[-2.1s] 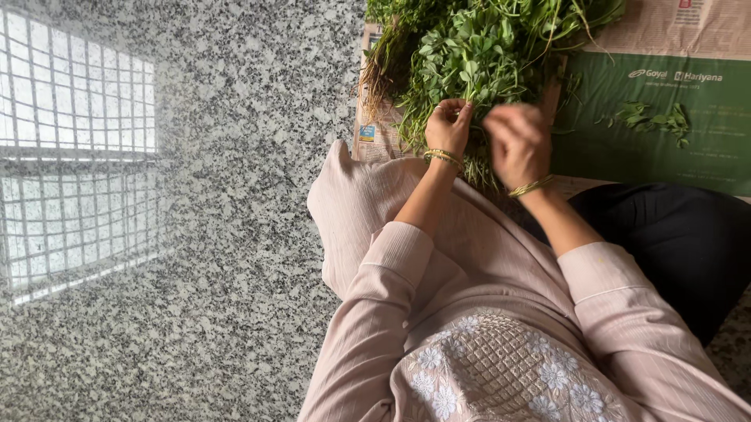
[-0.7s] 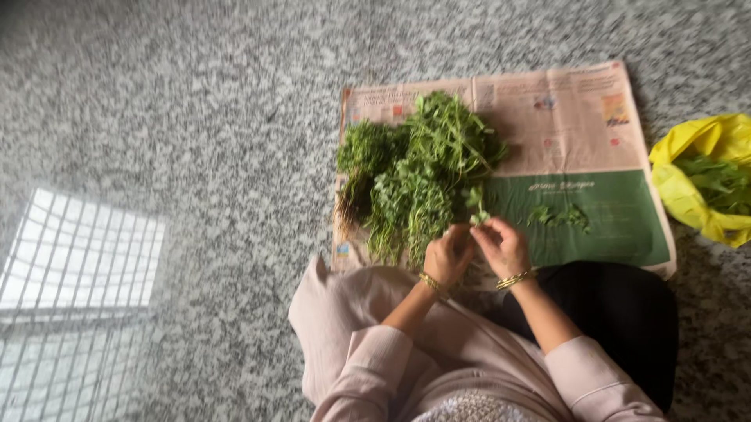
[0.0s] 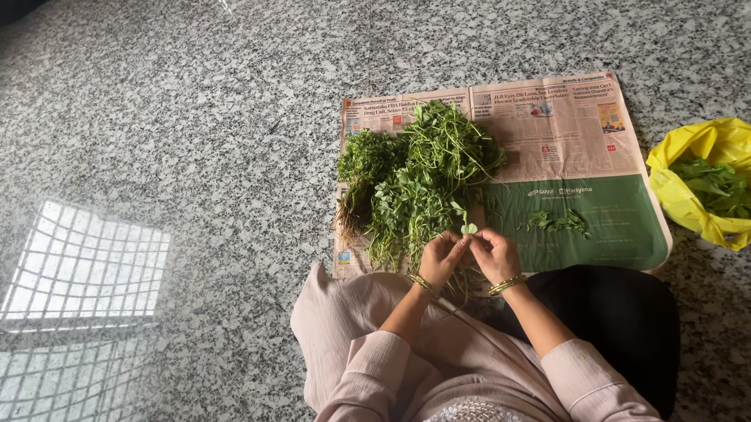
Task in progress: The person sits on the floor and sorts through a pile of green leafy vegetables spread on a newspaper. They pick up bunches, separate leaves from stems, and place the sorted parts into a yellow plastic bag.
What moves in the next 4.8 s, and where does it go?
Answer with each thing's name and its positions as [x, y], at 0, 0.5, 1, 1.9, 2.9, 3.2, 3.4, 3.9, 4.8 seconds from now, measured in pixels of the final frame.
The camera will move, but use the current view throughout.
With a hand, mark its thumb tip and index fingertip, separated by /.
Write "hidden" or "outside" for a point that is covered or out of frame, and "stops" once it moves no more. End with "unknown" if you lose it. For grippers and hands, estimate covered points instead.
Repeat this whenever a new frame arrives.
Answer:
leafy fenugreek sprig: [465, 227] [458, 240] [445, 248] [435, 235] [442, 219] [446, 224] [458, 237] [457, 250] [453, 274]
left hand: [465, 242]/[465, 247] [455, 235]/[460, 241] [441, 228]/[448, 235] [426, 224]/[433, 220] [432, 235]/[435, 213] [439, 243]/[442, 223] [447, 251]/[455, 237] [456, 252]/[459, 260] [452, 257]/[449, 270]
right hand: [469, 238]/[470, 238] [478, 232]/[471, 235] [457, 245]/[457, 235] [455, 252]/[456, 247] [471, 237]/[466, 232] [465, 238]/[465, 226] [463, 239]/[464, 229] [465, 244]/[462, 241] [560, 192]/[558, 194]

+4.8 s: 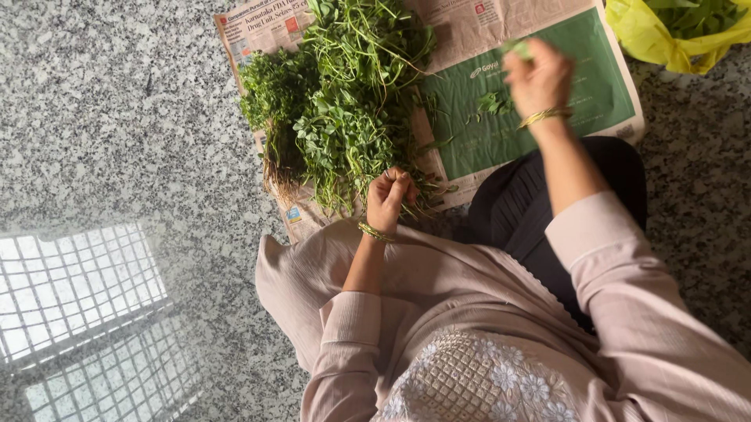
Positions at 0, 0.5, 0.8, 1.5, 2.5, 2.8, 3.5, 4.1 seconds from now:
leafy fenugreek sprig: [411, 193] [409, 194] [415, 193] [415, 192] [414, 185] [399, 174] [395, 99] hidden
small pile of plucked leaves: [495, 103] [495, 103] [495, 103] [506, 93] [525, 59] stops
left hand: [404, 175]/[405, 190] [403, 176]/[404, 189] [408, 175]/[411, 188] [410, 175]/[412, 187] [409, 173]/[413, 175] [391, 168]/[399, 168] [327, 163]/[324, 149] [362, 157]/[355, 163]
right hand: [510, 52]/[508, 56] [518, 72]/[512, 61] [474, 127]/[463, 122] [535, 104]/[519, 109] [500, 105]/[490, 102] [490, 94]/[484, 84] [409, 111]/[410, 107] [437, 161]/[438, 130]

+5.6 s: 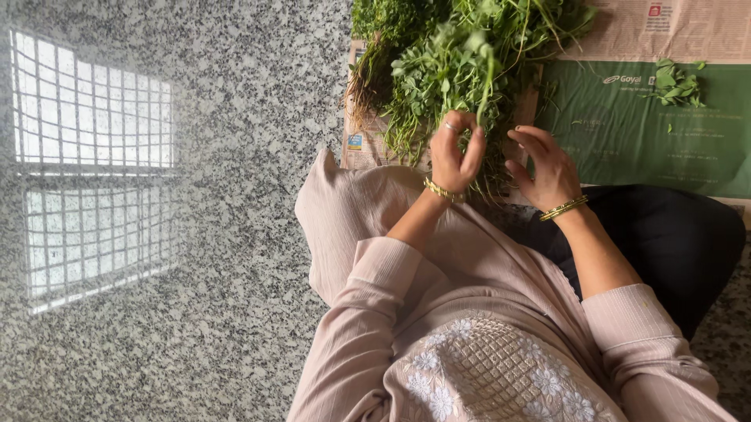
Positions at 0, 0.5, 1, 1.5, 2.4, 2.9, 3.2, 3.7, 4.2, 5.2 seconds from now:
leafy fenugreek sprig: [479, 82] [557, 147] [533, 154] [520, 151] [503, 181] [498, 171] [501, 163] [480, 143] [582, 21] hidden
left hand: [477, 126]/[473, 124] [524, 183]/[523, 176] [515, 162]/[526, 153] [515, 163]/[522, 157] [507, 167]/[510, 176] [492, 145]/[499, 147] [491, 136]/[499, 138] [465, 112]/[474, 106] [424, 98]/[426, 91] [471, 98]/[460, 97]
right hand: [509, 163]/[514, 133] [575, 134]/[554, 122] [527, 151]/[523, 142] [534, 148]/[533, 140] [557, 142]/[551, 148] [723, 95]/[739, 76] [724, 100]/[747, 79] [500, 166]/[487, 163] [577, 50]/outside [493, 169]/[494, 151]

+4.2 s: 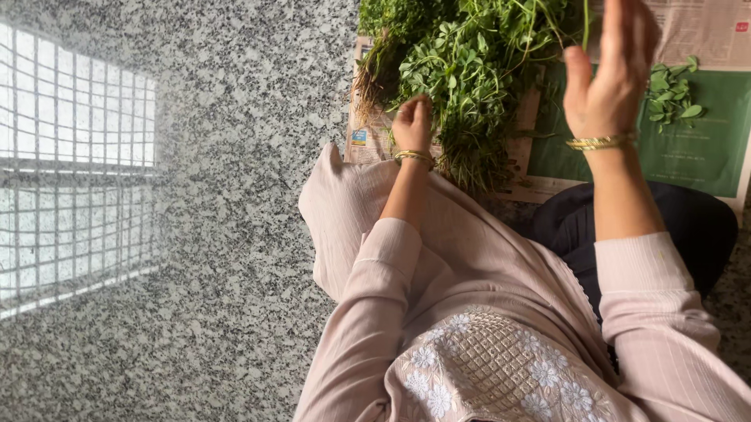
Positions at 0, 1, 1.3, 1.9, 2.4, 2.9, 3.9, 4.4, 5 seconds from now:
leafy fenugreek sprig: hidden [453, 84] [445, 102] [449, 120] [477, 144] [495, 146] [518, 158] [510, 152] [525, 160]
left hand: [422, 101]/[424, 94] [469, 101]/[458, 101] [460, 101]/[461, 80] [460, 115]/[474, 100] [450, 112]/[472, 107] [508, 145]/[508, 150] [520, 178]/[512, 184] [520, 166]/[524, 169] [520, 179]/[526, 174]
right hand: [579, 53]/[601, 4] [492, 170]/[493, 153] [496, 169]/[496, 151] [461, 207]/[450, 179] [468, 187]/[464, 164] [519, 150]/[523, 148] [531, 173]/[529, 135] [532, 149]/[530, 147] [547, 151]/[530, 155]

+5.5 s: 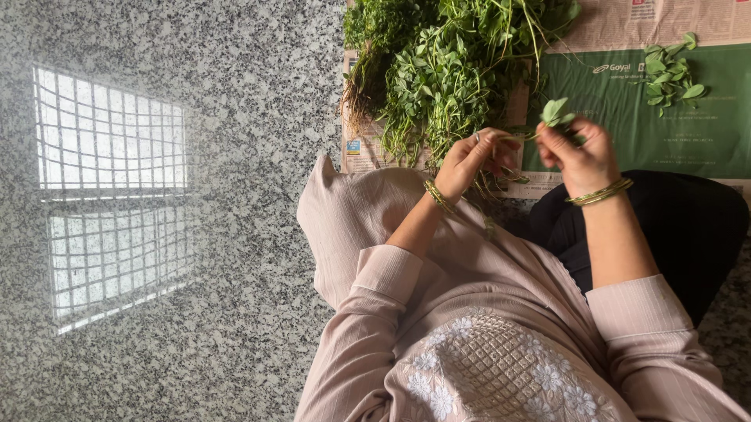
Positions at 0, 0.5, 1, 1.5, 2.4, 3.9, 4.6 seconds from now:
leafy fenugreek sprig: [510, 143] [500, 150] [512, 153] [490, 148] hidden hidden hidden
leafy fenugreek sprig: hidden hidden hidden hidden hidden [440, 67] [531, 156]
left hand: [493, 140]/[512, 141] [507, 150]/[511, 166] [510, 151]/[509, 171] [491, 146]/[499, 155] outside [437, 102]/[436, 95] [507, 163]/[515, 164]
right hand: [544, 131]/[543, 135] [512, 147]/[515, 141] [520, 146]/[522, 140] [704, 77]/[712, 70] [711, 69]/[721, 50] [630, 92]/[630, 75] [525, 145]/[517, 138]

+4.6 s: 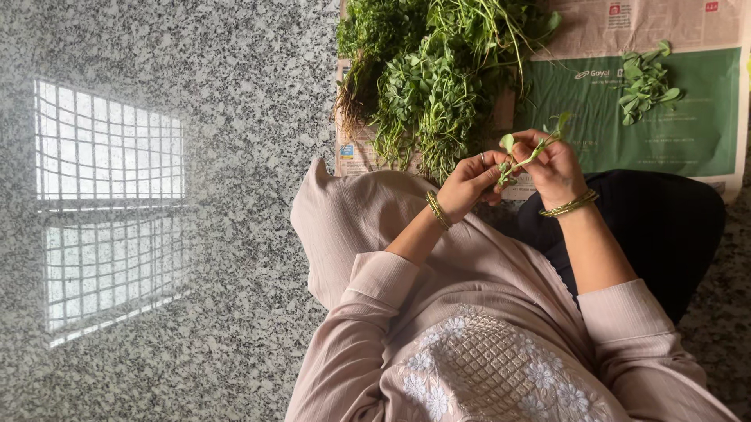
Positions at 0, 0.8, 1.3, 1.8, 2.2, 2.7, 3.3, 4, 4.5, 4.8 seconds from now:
leafy fenugreek sprig: [523, 158] [511, 144] [518, 141] [512, 153] [515, 147] [500, 133] [518, 150] [501, 160] [496, 165] [489, 155]
left hand: [500, 165]/[508, 166] [483, 155]/[491, 157] [483, 156]/[486, 149] [501, 161]/[509, 166] [501, 162]/[504, 166] [490, 159]/[496, 155] [503, 165]/[511, 156] [498, 165]/[497, 157] [488, 153]/[496, 164] [478, 141]/[491, 148]
right hand: [517, 148]/[510, 142] [534, 139]/[524, 144] [552, 131]/[533, 133] [518, 149]/[516, 144] [536, 137]/[530, 143] [530, 143]/[522, 139] [529, 142]/[526, 139] [500, 155]/[508, 145] [542, 128]/[535, 143] [688, 73]/[694, 61]

